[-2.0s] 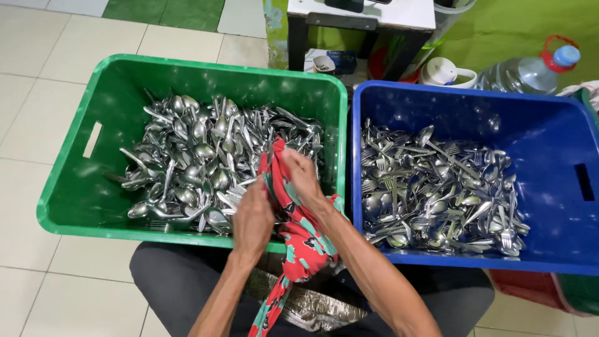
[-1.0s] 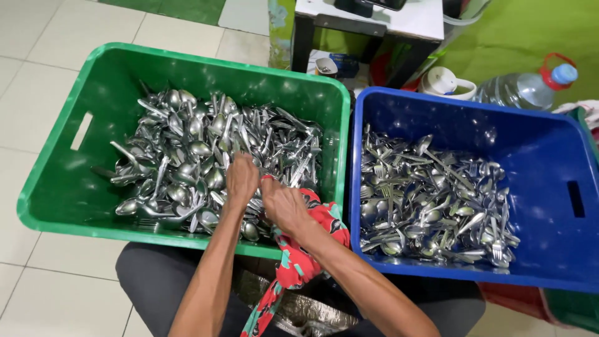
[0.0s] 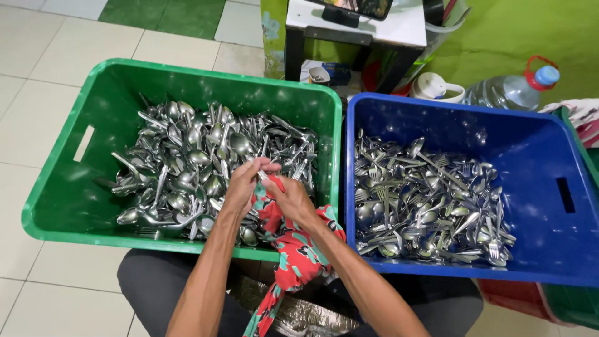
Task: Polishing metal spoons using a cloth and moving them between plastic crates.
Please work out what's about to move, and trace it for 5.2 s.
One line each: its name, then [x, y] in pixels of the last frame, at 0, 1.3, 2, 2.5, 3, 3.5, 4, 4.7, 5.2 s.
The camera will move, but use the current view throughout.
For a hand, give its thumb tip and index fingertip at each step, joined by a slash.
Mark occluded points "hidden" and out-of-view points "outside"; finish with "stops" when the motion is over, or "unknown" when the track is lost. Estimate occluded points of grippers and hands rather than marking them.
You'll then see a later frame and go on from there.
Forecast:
red and teal patterned cloth: [298, 245] [297, 244] [297, 242] [298, 256] [297, 257] [296, 254] [291, 256] stops
metal spoon: [264, 177] hidden [260, 165] [223, 171] [342, 195] [528, 233] hidden hidden hidden
left hand: [258, 161]/[270, 160] [269, 178]/[276, 190] [255, 168]/[256, 176] [210, 165]/[224, 164] [292, 112]/[292, 101] [230, 149]/[231, 143] [210, 153]/[209, 161] [281, 141]/[283, 155] [295, 161]/[295, 169]
right hand: [263, 182]/[274, 197] [278, 169]/[280, 173] [267, 176]/[273, 188] [261, 208]/[261, 205] [264, 216]/[268, 204] [258, 209]/[267, 208] [260, 211]/[269, 210] [261, 217]/[269, 215] [263, 219]/[265, 218]

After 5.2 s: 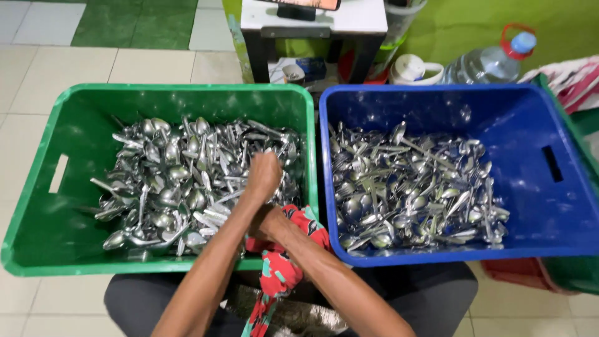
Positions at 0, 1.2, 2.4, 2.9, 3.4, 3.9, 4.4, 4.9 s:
metal spoon: hidden [209, 170] [232, 187] [232, 199] [232, 194] [232, 190] [233, 196] [227, 188]
left hand: [273, 170]/[274, 177] [212, 197]/[220, 197] [219, 208]/[230, 217] [221, 211]/[233, 221] [219, 210]/[232, 219] [220, 219]/[233, 211] [223, 215]/[237, 219] [213, 212]/[230, 220]
right hand: [248, 232]/[250, 230] [240, 199]/[249, 202] [233, 194]/[236, 189] [245, 184]/[248, 182] [239, 192]/[240, 189] [234, 202]/[232, 204] [246, 179]/[249, 179] [241, 190]/[241, 187]

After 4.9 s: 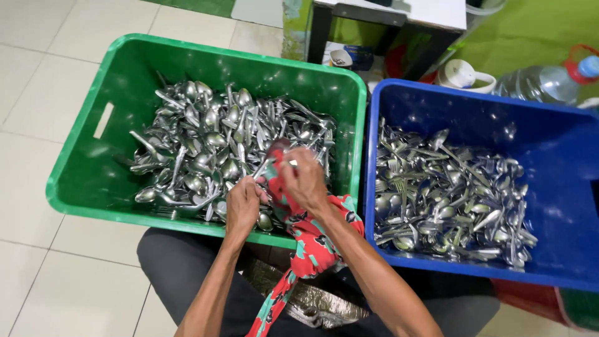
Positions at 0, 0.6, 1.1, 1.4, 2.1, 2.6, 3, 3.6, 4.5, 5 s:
metal spoon: [268, 161] [276, 155] [274, 156] [260, 164] [244, 176] [261, 171] [277, 166] [252, 168] [239, 165] [271, 179]
left hand: [250, 183]/[265, 193] [287, 185]/[289, 204] [280, 176]/[277, 190] [256, 163]/[263, 177] [218, 146]/[244, 142] [241, 148]/[263, 140] [264, 154]/[270, 147] [237, 148]/[252, 133] [233, 151]/[250, 151] [262, 174]/[271, 213]
right hand: [281, 165]/[281, 163] [279, 162]/[281, 161] [279, 164]/[280, 171] [274, 182]/[274, 186] [277, 171]/[272, 182] [255, 193]/[253, 177] [283, 164]/[281, 167] [276, 175]/[269, 187] [291, 166]/[284, 169] [272, 163]/[266, 155]

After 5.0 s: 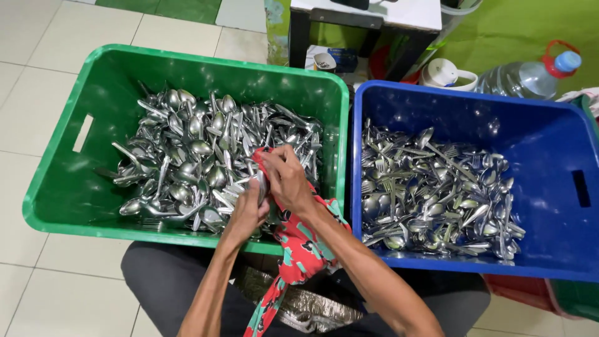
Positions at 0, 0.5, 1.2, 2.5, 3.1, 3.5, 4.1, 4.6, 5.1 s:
metal spoon: [259, 184] [261, 186] [263, 189] [270, 141] [253, 153] [263, 170] [278, 195] [238, 174] [204, 155]
left hand: [250, 181]/[261, 219] [275, 184]/[267, 169] [241, 151]/[262, 148] [239, 151]/[261, 143] [263, 154]/[278, 158] [266, 183]/[272, 165] [260, 167]/[260, 158] [234, 162]/[248, 160] [193, 153]/[201, 146]
right hand: [260, 168]/[254, 161] [266, 165]/[266, 153] [270, 165]/[262, 156] [281, 165]/[277, 172] [268, 179]/[267, 182] [262, 177]/[263, 179] [271, 167]/[280, 177] [256, 203]/[261, 206] [263, 218]/[269, 210]

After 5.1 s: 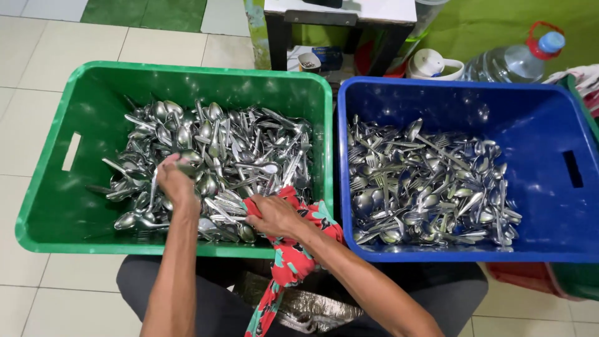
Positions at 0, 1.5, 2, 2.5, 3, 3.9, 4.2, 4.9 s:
metal spoon: [187, 164] [238, 178] [244, 174] [249, 173] [252, 177] [252, 166] [235, 189] [237, 183]
left hand: [176, 162]/[184, 155] [231, 192]/[240, 196] [232, 189]/[241, 195] [237, 189]/[243, 199] [239, 188]/[248, 196] [234, 191]/[242, 203] [239, 201]/[238, 205] [213, 191]/[213, 197]
right hand: [250, 223]/[257, 215] [253, 174]/[256, 169] [255, 168]/[259, 171] [252, 182]/[254, 184] [262, 164]/[268, 155] [244, 189]/[246, 187] [252, 185]/[248, 183] [259, 188]/[258, 181]

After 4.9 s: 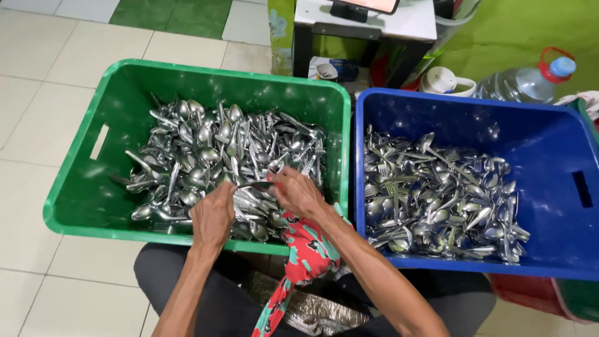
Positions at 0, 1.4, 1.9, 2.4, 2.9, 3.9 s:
metal spoon: [253, 184] [267, 185] [263, 174] [267, 183] [255, 183] [266, 204]
left hand: [231, 190]/[231, 196] [267, 198]/[268, 190] [239, 176]/[262, 168] [250, 180]/[268, 180] [248, 191]/[241, 170] [258, 176]/[280, 173]
right hand: [274, 190]/[272, 183] [288, 166]/[286, 159] [265, 197]/[264, 197] [282, 163]/[281, 164] [269, 184]/[266, 181] [265, 176]/[263, 176]

